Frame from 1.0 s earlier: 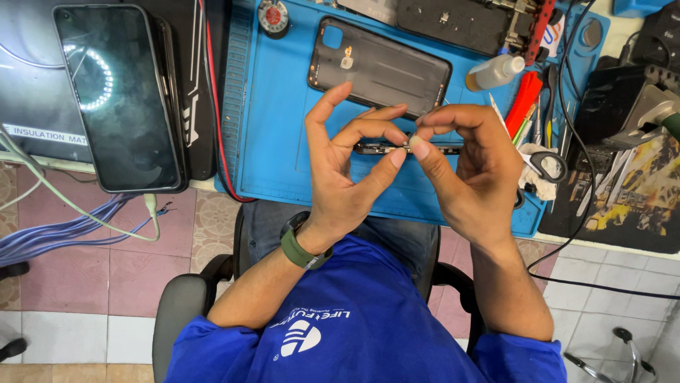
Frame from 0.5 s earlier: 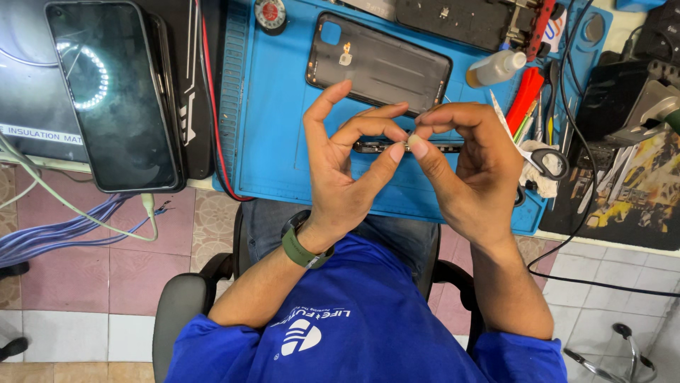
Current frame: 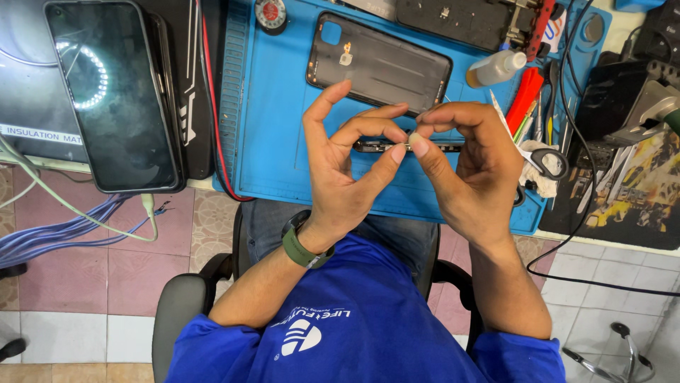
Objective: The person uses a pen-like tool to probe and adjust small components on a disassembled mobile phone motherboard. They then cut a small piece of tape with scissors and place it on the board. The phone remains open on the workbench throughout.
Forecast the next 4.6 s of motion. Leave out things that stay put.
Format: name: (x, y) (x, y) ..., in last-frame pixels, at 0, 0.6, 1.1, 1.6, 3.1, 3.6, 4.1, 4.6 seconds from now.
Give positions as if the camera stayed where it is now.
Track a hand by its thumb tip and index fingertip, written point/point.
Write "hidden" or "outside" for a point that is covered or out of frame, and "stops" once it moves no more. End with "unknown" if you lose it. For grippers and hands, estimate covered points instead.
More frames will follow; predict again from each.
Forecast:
left hand: (402, 150)/(346, 90) (402, 150)/(346, 90) (402, 146)/(347, 89) (399, 148)/(348, 86) (399, 149)/(357, 90) (399, 149)/(357, 91) (394, 142)/(346, 99) (395, 143)/(346, 105)
right hand: (414, 146)/(433, 124) (415, 142)/(434, 120) (415, 143)/(436, 119) (413, 145)/(436, 119) (413, 147)/(438, 123) (413, 147)/(439, 121) (410, 156)/(426, 134) (405, 151)/(415, 136)

